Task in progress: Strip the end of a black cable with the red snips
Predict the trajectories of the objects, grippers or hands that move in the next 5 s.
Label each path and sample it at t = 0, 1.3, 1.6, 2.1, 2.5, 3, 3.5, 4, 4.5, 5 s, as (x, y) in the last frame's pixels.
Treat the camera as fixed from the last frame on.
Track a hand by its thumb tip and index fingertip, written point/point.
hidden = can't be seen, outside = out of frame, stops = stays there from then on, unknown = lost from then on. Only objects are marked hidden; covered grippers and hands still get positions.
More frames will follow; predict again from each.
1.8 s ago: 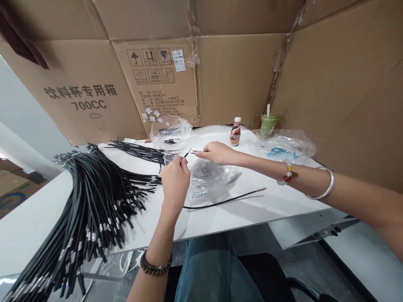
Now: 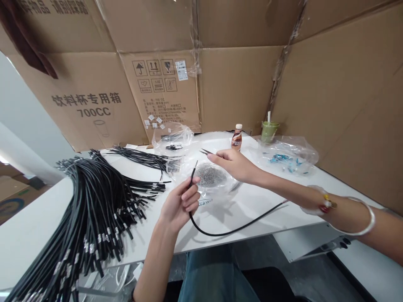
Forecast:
black cable: (217, 235) (232, 231) (240, 232) (234, 218) (230, 217) (234, 209) (232, 208) (218, 220) (220, 212) (221, 209)
red snips: (210, 154) (232, 191) (244, 203) (300, 226) (263, 225) (255, 224) (239, 220) (220, 208) (202, 163) (206, 154)
left hand: (192, 178)/(200, 186) (206, 207)/(221, 231) (199, 206)/(209, 234) (236, 228)/(235, 276) (237, 225)/(247, 258) (233, 225)/(246, 256) (220, 226)/(228, 262) (205, 215)/(210, 245) (197, 170)/(197, 176) (195, 169)/(200, 177)
right hand: (207, 155)/(224, 165) (220, 198)/(243, 204) (234, 214)/(258, 220) (286, 228)/(307, 245) (257, 231)/(275, 241) (254, 229)/(266, 236) (237, 224)/(252, 231) (218, 211)/(233, 214) (200, 165)/(217, 160) (203, 156)/(214, 161)

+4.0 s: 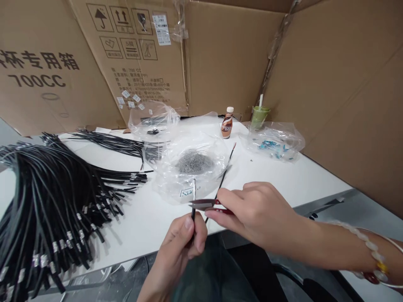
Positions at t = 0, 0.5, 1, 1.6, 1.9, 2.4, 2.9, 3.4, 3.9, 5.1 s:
black cable: (207, 219) (209, 206) (210, 202) (208, 195) (208, 193) (207, 192) (208, 191) (210, 193) (205, 205) (227, 203)
red snips: (211, 205) (188, 150) (192, 140) (197, 162) (196, 163) (195, 163) (197, 161) (193, 151) (219, 173) (257, 214)
left hand: (192, 215)/(198, 248) (182, 159)/(181, 167) (180, 157)/(186, 167) (184, 170)/(191, 180) (183, 171)/(191, 179) (183, 171)/(190, 175) (184, 172)/(190, 173) (184, 165)/(192, 170) (185, 185)/(200, 206) (230, 214)/(240, 221)
right hand: (208, 210)/(225, 209) (186, 153)/(206, 147) (189, 142)/(202, 148) (192, 167)/(208, 163) (192, 168)/(209, 164) (191, 167)/(209, 164) (193, 167)/(209, 166) (191, 150)/(203, 158) (210, 178)/(233, 186) (259, 215)/(267, 225)

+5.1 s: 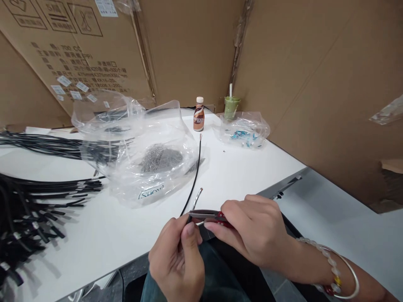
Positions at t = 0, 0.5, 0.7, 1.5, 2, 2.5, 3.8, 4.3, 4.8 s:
black cable: (185, 208) (180, 196) (181, 190) (202, 189) (222, 178) (217, 182) hidden hidden hidden
red snips: (214, 217) (162, 148) (140, 147) (223, 182) (264, 187) (259, 187) (197, 163) outside (79, 273)
left hand: (187, 221)/(199, 228) (145, 160)/(161, 167) (139, 153)/(150, 162) (189, 195)/(197, 217) (250, 184)/(251, 210) (238, 191)/(248, 193) unknown
right hand: (210, 222)/(227, 226) (154, 156)/(178, 161) (143, 150)/(161, 149) (213, 191)/(242, 197) (262, 189)/(278, 200) (261, 186)/(275, 201) (182, 171)/(209, 181) outside (93, 252)/(92, 257)

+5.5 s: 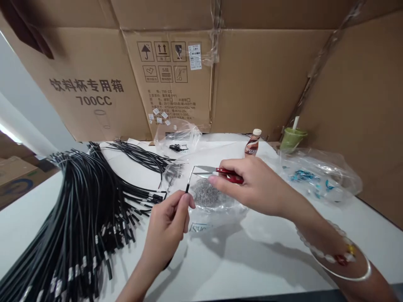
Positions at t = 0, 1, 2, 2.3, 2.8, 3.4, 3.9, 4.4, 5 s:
black cable: (169, 263) hidden (176, 201) (178, 194) (179, 194) (179, 194) (180, 186) (181, 187) (181, 190)
red snips: (219, 173) (209, 173) (218, 168) (211, 174) (211, 174) (216, 167) (212, 172) stops
right hand: (207, 181)/(235, 189) (208, 171)/(219, 180) (214, 167)/(225, 176) (208, 172)/(218, 180) (208, 172)/(217, 181) (212, 166)/(223, 175) (208, 170)/(220, 179) (209, 170)/(218, 179) (209, 171)/(221, 182)

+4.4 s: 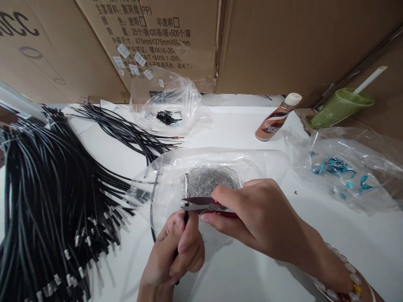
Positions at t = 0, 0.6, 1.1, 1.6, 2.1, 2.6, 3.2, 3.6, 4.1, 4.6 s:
black cable: (154, 235) (153, 239) (146, 257) (179, 254) outside outside (192, 288) (185, 209) outside outside
red snips: (209, 206) (210, 204) (228, 187) (220, 240) (212, 221) (212, 216) (217, 182) (231, 185) (284, 291) (200, 232)
left hand: (182, 214)/(177, 251) (185, 212)/(179, 249) (190, 207)/(198, 218) (179, 255)/outside (163, 239)/(157, 276) (174, 238)/(160, 269) (197, 189)/(183, 213) (191, 216)/(196, 222) unknown
right hand: (204, 215)/(220, 212) (205, 212)/(224, 214) (221, 195)/(238, 198) (215, 278)/(232, 240) (204, 241)/(223, 226) (204, 232)/(227, 225) (210, 183)/(226, 191) (229, 191)/(247, 198) unknown

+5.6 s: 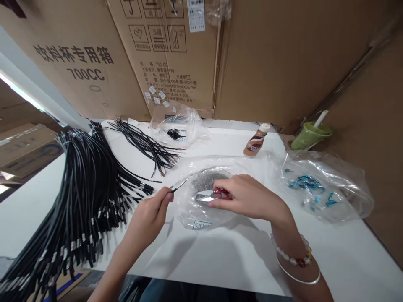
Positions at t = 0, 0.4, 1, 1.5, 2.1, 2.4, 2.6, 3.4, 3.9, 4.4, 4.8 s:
black cable: (173, 191) (113, 238) outside hidden outside hidden outside outside outside outside outside
red snips: (214, 195) (179, 237) outside outside (64, 293) (61, 269) (83, 283) (70, 295) outside outside (55, 283)
left hand: (170, 198)/(170, 204) (79, 258)/(94, 261) outside outside outside outside (30, 297)/outside (23, 298)/outside outside outside outside
right hand: (210, 199)/(226, 200) (149, 250)/(179, 250) outside outside outside outside outside/(70, 275) outside outside outside outside/(47, 294)

